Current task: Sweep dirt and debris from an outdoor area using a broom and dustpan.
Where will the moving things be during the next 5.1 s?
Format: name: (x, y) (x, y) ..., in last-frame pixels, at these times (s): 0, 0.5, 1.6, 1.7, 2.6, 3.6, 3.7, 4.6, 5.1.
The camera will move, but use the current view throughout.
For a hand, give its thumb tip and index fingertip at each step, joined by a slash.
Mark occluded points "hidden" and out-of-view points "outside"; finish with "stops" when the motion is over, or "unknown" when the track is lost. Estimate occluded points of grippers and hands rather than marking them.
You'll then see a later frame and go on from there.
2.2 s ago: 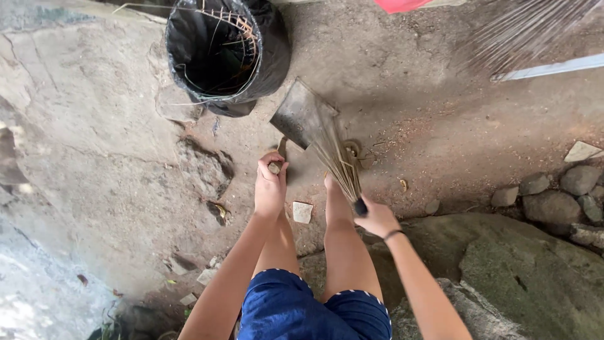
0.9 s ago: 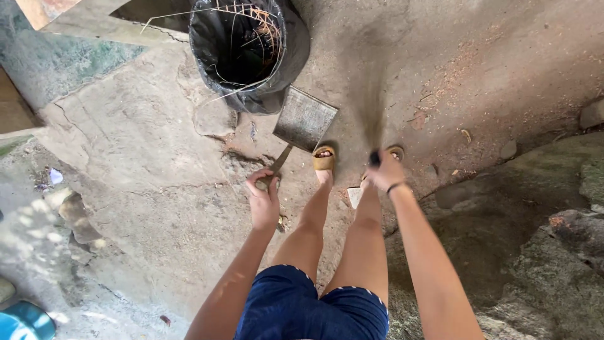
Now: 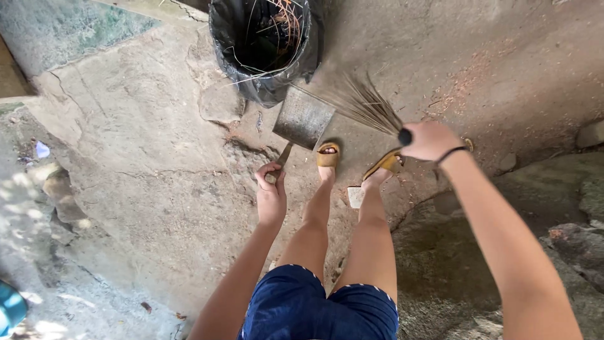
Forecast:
short stick broom with black band: (373, 110) (352, 149) (419, 169) (438, 152) (434, 180) (434, 189) (479, 190) (548, 129) (543, 156)
metal dustpan with long wooden handle: (302, 119) (304, 122) (344, 127) (345, 127) (448, 127) (455, 132) (456, 133) (439, 113) (452, 95)
left hand: (281, 173)/(271, 168) (282, 171)/(273, 167) (310, 175)/(307, 167) (311, 175)/(307, 166) (385, 148)/(389, 138) (406, 154)/(412, 145) (407, 156)/(413, 147) (385, 155)/(383, 145) (409, 153)/(407, 142)
right hand: (401, 151)/(406, 141) (352, 203)/(365, 175) (435, 213)/(435, 194) (425, 197)/(434, 183) (406, 201)/(414, 201) (438, 245)/(437, 223) (478, 243)/(481, 225) (497, 166)/(518, 164) (575, 206)/(570, 183)

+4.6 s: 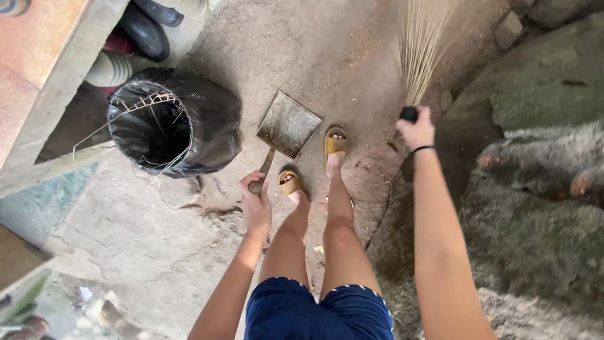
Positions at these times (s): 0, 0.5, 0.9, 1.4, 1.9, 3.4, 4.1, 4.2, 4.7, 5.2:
short stick broom with black band: (418, 68) (416, 99) (352, 135) (436, 15) (400, 104) (369, 53) (364, 52) (351, 75) (348, 89) (291, 179)
metal dustpan with long wooden handle: (288, 126) (288, 107) (284, 109) (282, 116) (279, 117) (260, 137) (246, 145) (246, 145) (249, 152) (227, 178)
left hand: (266, 183)/(257, 177) (282, 170)/(273, 164) (284, 168)/(274, 163) (279, 171)/(270, 168) (278, 175)/(272, 165) (257, 201)/(245, 202) (266, 197)/(253, 197) (265, 198)/(252, 197) (256, 213)/(245, 213) (232, 219)/(220, 222)
right hand: (399, 122)/(418, 109) (460, 130)/(456, 108) (373, 188)/(378, 168) (444, 74)/(453, 55) (451, 140)/(442, 120) (407, 95)/(404, 74) (403, 98)/(404, 79) (382, 127)/(383, 109) (405, 116)/(393, 96) (334, 205)/(329, 187)

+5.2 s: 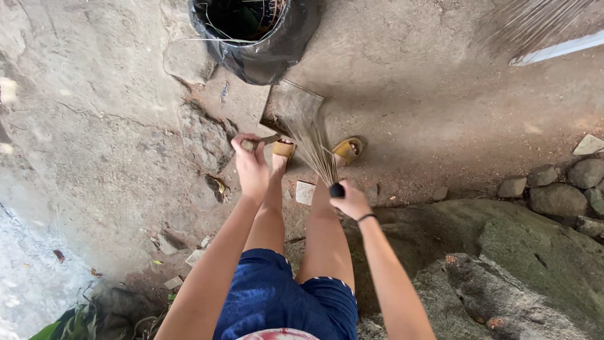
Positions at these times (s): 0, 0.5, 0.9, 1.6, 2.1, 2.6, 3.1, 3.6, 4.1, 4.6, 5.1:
short stick broom with black band: (316, 153) (386, 73) (330, 171) (291, 181) (373, 199) (263, 194) (327, 148) (348, 176) (291, 190) (277, 153) (338, 100)
metal dustpan with long wooden handle: (290, 109) (291, 116) (288, 128) (246, 150) (252, 155) (256, 154) (238, 147) (233, 143) (232, 142) (218, 138) (210, 125)
left hand: (260, 144)/(249, 137) (262, 136)/(252, 129) (236, 150)/(224, 142) (201, 177)/(204, 172) (206, 180)/(202, 174) (220, 191)/(216, 186) (207, 186)/(200, 181) (214, 183)/(208, 177) (213, 182)/(206, 175) (206, 181)/(200, 173) (214, 180)/(210, 165)
right hand: (332, 202)/(337, 186) (366, 132)/(379, 120) (342, 223)/(351, 205) (263, 220)/(280, 211) (353, 232)/(367, 224) (266, 247)/(273, 233) (305, 190)/(321, 184) (342, 226)/(351, 209) (306, 242)/(313, 222) (263, 208)/(279, 189) (329, 157)/(343, 148)

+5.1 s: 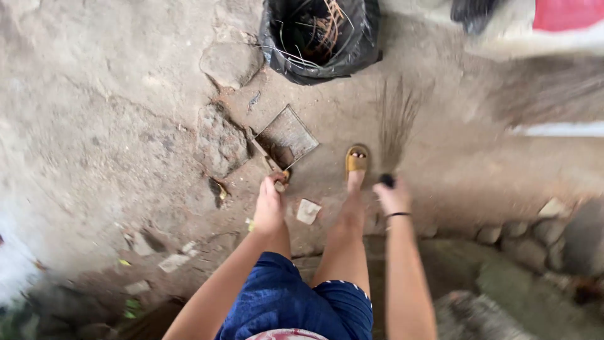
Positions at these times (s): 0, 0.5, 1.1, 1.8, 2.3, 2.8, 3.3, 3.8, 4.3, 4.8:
short stick broom with black band: (394, 137) (359, 129) (289, 125) (305, 136) (292, 106) (324, 133) (331, 168) (452, 135) (484, 83) (491, 72)
metal dustpan with long wooden handle: (285, 139) (285, 140) (290, 168) (285, 180) (284, 173) (285, 171) (286, 172) stops
left hand: (277, 193)/(279, 177) (292, 188)/(283, 179) (287, 249)/(279, 252) (269, 262)/(262, 266) (273, 254)/(265, 257) (277, 272)/(269, 274) (280, 288)/(264, 294) (322, 210)/(310, 208) (350, 89)/(344, 95) (324, 73)/(327, 77)
right hand: (377, 186)/(387, 180) (386, 171)/(385, 154) (340, 151)/(326, 134) (346, 161)/(340, 151) (324, 116)/(322, 109) (376, 144)/(366, 129) (383, 179)/(374, 169) (493, 144)/(479, 149) (507, 106)/(491, 107) (514, 100)/(494, 102)

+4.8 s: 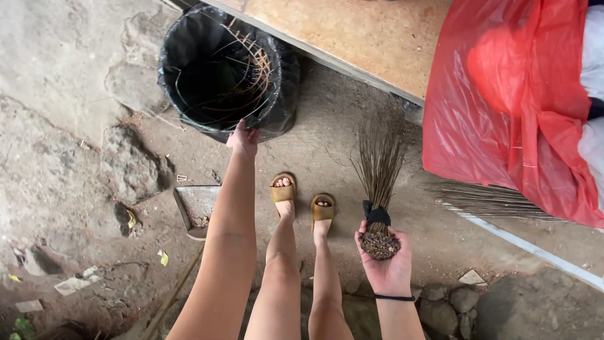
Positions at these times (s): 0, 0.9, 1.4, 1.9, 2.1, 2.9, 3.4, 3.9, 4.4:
short stick broom with black band: (378, 187) (422, 256) (437, 276) (376, 294) (306, 321) (306, 186) (297, 162) (265, 179) (246, 96)
trash bin lined with black bag: (228, 72) (320, 142) (387, 161) (394, 146) stops
left hand: (241, 119)/(246, 124) (303, 185)/(296, 178) (359, 180)/(353, 173) (297, 230)/(294, 214) (251, 260)/(252, 245) (226, 291)/(221, 279) (231, 285)/(227, 275) (199, 324)/(190, 323) outside
right hand: (392, 228)/(376, 221) (438, 295)/(424, 279) (451, 324)/(428, 304) (375, 320)/(359, 302) (322, 331)/(304, 318) (328, 229)/(332, 205) (334, 200)/(331, 176) (297, 222)/(300, 208) (287, 122)/(285, 113)

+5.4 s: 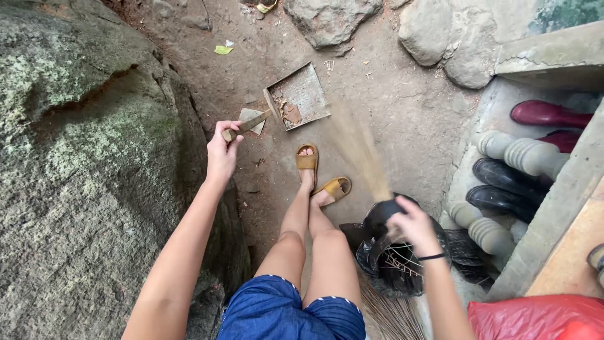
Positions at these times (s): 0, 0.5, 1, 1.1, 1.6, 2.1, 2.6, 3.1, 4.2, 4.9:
short stick broom with black band: (368, 165) (342, 156) (332, 145) (330, 160) (331, 146) (425, 170) (319, 188) (312, 208) (335, 233) (312, 228)
metal dustpan with long wooden handle: (296, 97) (293, 100) (290, 115) (292, 114) (289, 115) (292, 115) (293, 115) (293, 119) (298, 150) (296, 142)
left hand: (241, 135)/(233, 129) (242, 131)/(234, 125) (239, 130)/(232, 126) (239, 129)/(232, 125) (240, 129)/(232, 123) (244, 141)/(239, 133) (281, 145)/(276, 135) (283, 147)/(279, 137) (255, 201)/(250, 197) (253, 191)/(248, 186)
right hand: (392, 218)/(396, 197) (360, 202)/(365, 185) (324, 193)/(337, 172) (333, 206)/(343, 183) (335, 194)/(344, 177) (396, 204)/(401, 201) (328, 243)/(325, 231) (290, 214)/(285, 217) (337, 285)/(338, 276) (321, 289)/(323, 283)

